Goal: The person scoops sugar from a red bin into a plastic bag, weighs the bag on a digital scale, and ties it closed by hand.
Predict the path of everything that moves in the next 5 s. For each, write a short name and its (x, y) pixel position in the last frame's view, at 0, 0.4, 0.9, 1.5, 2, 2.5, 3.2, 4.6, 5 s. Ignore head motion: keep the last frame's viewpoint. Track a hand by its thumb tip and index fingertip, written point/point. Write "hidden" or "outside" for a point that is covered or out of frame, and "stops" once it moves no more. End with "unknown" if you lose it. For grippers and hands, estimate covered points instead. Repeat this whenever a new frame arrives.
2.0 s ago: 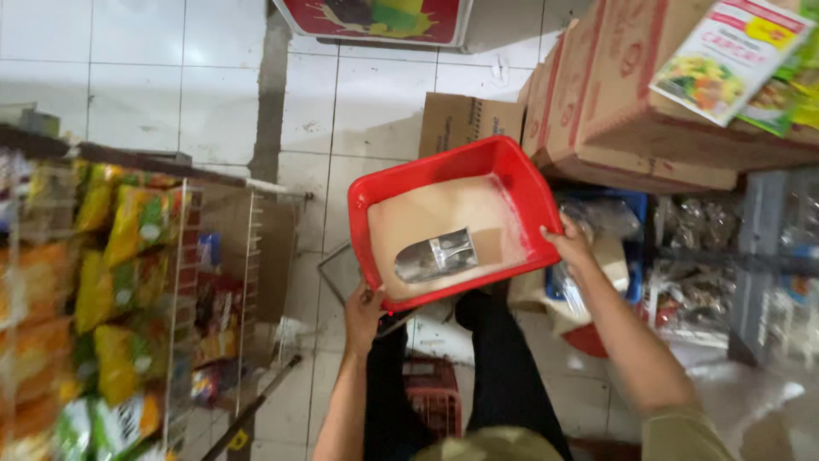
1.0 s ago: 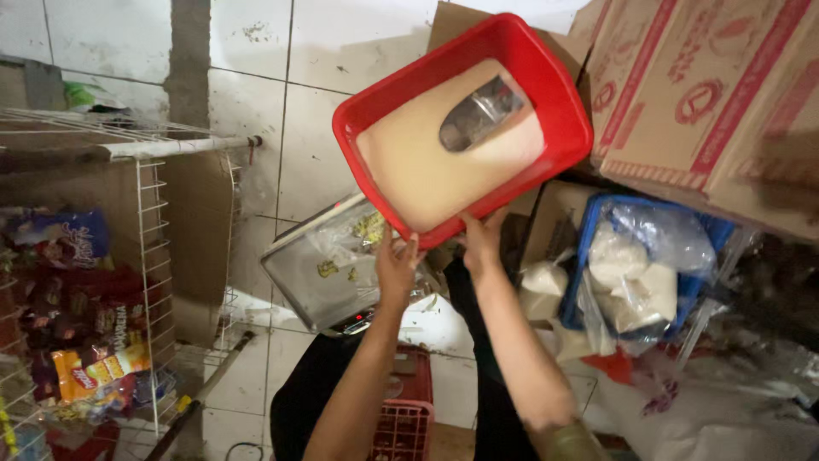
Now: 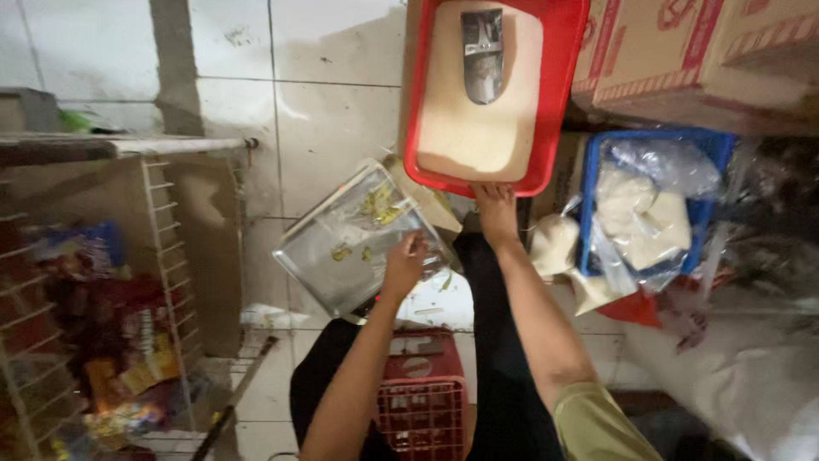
red plastic bin of sugar: (494, 87) (493, 113) (439, 149) (473, 142) (466, 173) stops
metal scoop: (482, 55) (485, 78) (430, 119) (465, 122) (461, 133) stops
clear plastic bag: (377, 215) (377, 215) (377, 215) (377, 215) (377, 215) (362, 284) (374, 293) stops
left hand: (425, 243)/(424, 230) (421, 255)/(426, 229) (439, 251)/(449, 225) (457, 242)/(468, 221) (389, 286)/(400, 267) (330, 288)/(325, 271) (368, 306)/(341, 254) (321, 298)/(325, 275) (345, 294)/(349, 282)
right hand: (482, 199)/(473, 181) (477, 216)/(474, 198) (471, 252)/(455, 233) (480, 245)/(476, 223) (445, 248)/(454, 233) (415, 280)/(417, 269) (436, 276)/(426, 277) (402, 265)/(394, 258) (409, 263)/(381, 259)

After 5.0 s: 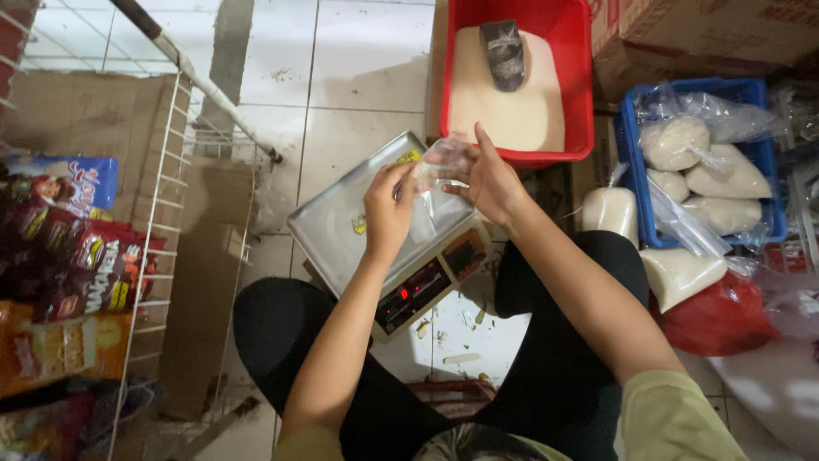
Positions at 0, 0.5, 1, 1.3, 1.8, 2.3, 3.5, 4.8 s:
clear plastic bag: (442, 164) (432, 169) (434, 181) (423, 181) (423, 175) (428, 162) (431, 172) (424, 191)
left hand: (412, 177)/(416, 163) (427, 180)/(412, 187) (411, 179)/(396, 155) (385, 173)/(385, 148) (381, 159)/(388, 155) (373, 168)/(384, 173) (389, 169)/(389, 172) (394, 189)/(393, 166)
right hand: (480, 132)/(447, 148) (425, 213)/(431, 178) (453, 163)/(446, 161) (447, 195)/(451, 147) (471, 188)/(470, 173) (474, 151)/(470, 144) (467, 178)/(461, 147) (447, 185)/(439, 169)

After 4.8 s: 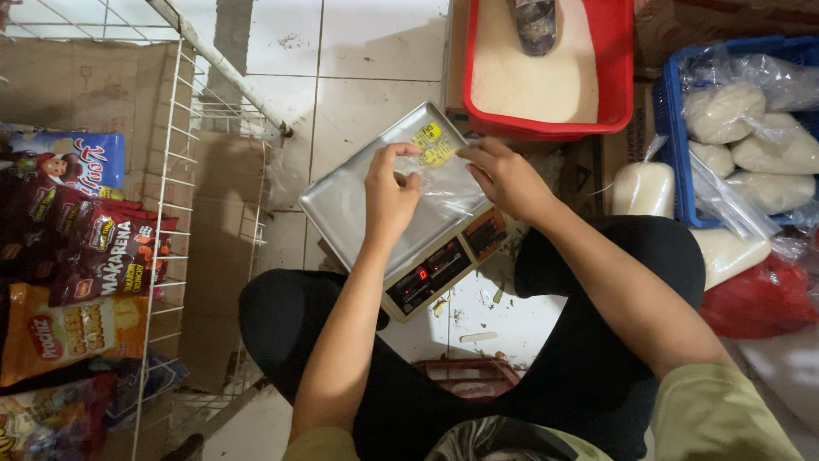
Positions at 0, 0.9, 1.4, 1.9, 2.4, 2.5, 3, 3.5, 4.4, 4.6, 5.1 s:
metal scoop: (536, 22) (536, 22) (536, 22) (540, 12) (563, 76) (573, 79) (570, 77) (572, 86) (541, 95) (546, 90) (540, 86)
clear plastic bag: (444, 177) (461, 174) (468, 151) (457, 138) (468, 133) (470, 142) (450, 171) (457, 159) (460, 164) stops
left hand: (413, 175)/(413, 150) (424, 184)/(439, 175) (426, 174)/(438, 137) (421, 162)/(424, 127) (429, 154)/(434, 112) (433, 158)/(438, 115) (422, 195)/(406, 146) (433, 186)/(428, 137) (436, 187)/(433, 137) stops
right hand: (470, 171)/(462, 153) (473, 189)/(464, 153) (508, 96)/(505, 67) (532, 40)/(530, 7) (569, 75)/(581, 60) (576, 86)/(594, 73) (585, 76)/(592, 69) (573, 87)/(576, 82) (561, 79)/(558, 95) (569, 75)/(569, 95) (567, 74)/(560, 87)

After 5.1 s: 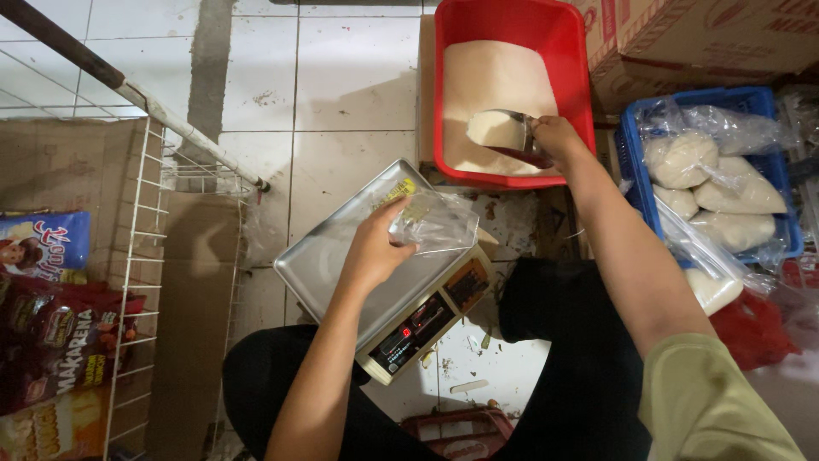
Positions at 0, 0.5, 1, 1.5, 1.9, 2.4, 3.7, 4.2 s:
metal scoop: (508, 133) (489, 145) (459, 201) (436, 205) (442, 192) (494, 149) (496, 146) (512, 128)
clear plastic bag: (438, 222) (434, 219) (424, 228) (418, 227) (419, 231) (439, 219) (435, 214) (435, 222)
right hand: (532, 121)/(527, 133) (517, 122)/(514, 136) (477, 181)/(478, 175) (456, 204)/(451, 194) (455, 223)/(435, 203) (516, 131)/(518, 129) (523, 135)/(527, 138) (541, 121)/(536, 126)

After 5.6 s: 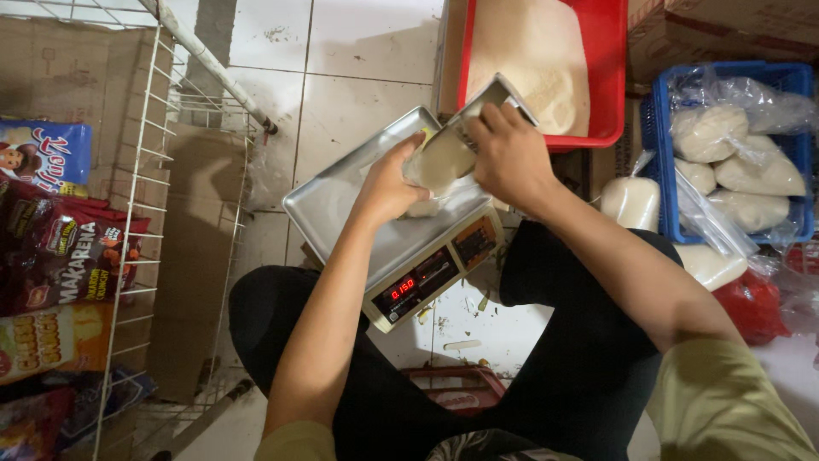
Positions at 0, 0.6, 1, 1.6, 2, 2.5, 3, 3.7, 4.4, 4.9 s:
metal scoop: (463, 138) (479, 136) (571, 74) (550, 121) (506, 122) (525, 108) (537, 102) (511, 118) (450, 156) (459, 138)
clear plastic bag: (433, 186) (441, 182) (443, 179) (448, 175) (450, 177) (450, 177) (445, 178) (442, 183) (434, 190) (431, 188)
left hand: (427, 196)/(421, 131) (427, 196)/(424, 133) (428, 196)/(426, 135) (428, 191)/(427, 134) (426, 195)/(427, 133) (425, 197)/(426, 137) (424, 198)/(423, 138) (421, 196)/(423, 134) (416, 202)/(418, 142) (410, 197)/(415, 143)
right hand: (484, 146)/(470, 127) (507, 118)/(505, 118) (597, 73)/(595, 66) (560, 120)/(566, 107) (529, 118)/(527, 123) (552, 105)/(546, 112) (565, 97)/(560, 103) (537, 103)/(535, 114) (475, 168)/(459, 146) (458, 184)/(448, 165)

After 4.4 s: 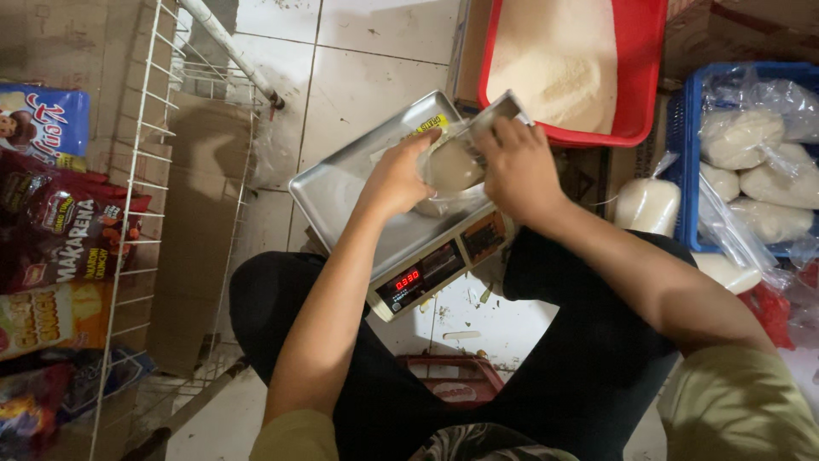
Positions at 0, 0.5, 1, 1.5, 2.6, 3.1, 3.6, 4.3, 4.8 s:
metal scoop: (471, 147) (483, 129) (532, 112) (502, 108) (593, 55) (578, 75) (574, 45) (517, 107) (545, 87)
clear plastic bag: (450, 182) (447, 179) (459, 171) (454, 169) (472, 151) (476, 146) (471, 145) (469, 142) (468, 150)
left hand: (430, 194)/(437, 129) (424, 187)/(433, 131) (433, 193)/(436, 131) (439, 185)/(441, 124) (457, 183)/(453, 106) (456, 153)/(456, 93) (453, 150)/(456, 93) (446, 150)/(448, 92) (450, 154)/(449, 95)
right hand: (496, 161)/(481, 137) (477, 179)/(469, 157) (565, 112)/(559, 122) (485, 159)/(523, 129) (617, 60)/(619, 59) (573, 85)/(573, 82) (592, 76)/(579, 70) (537, 98)/(541, 107) (571, 85)/(564, 88)

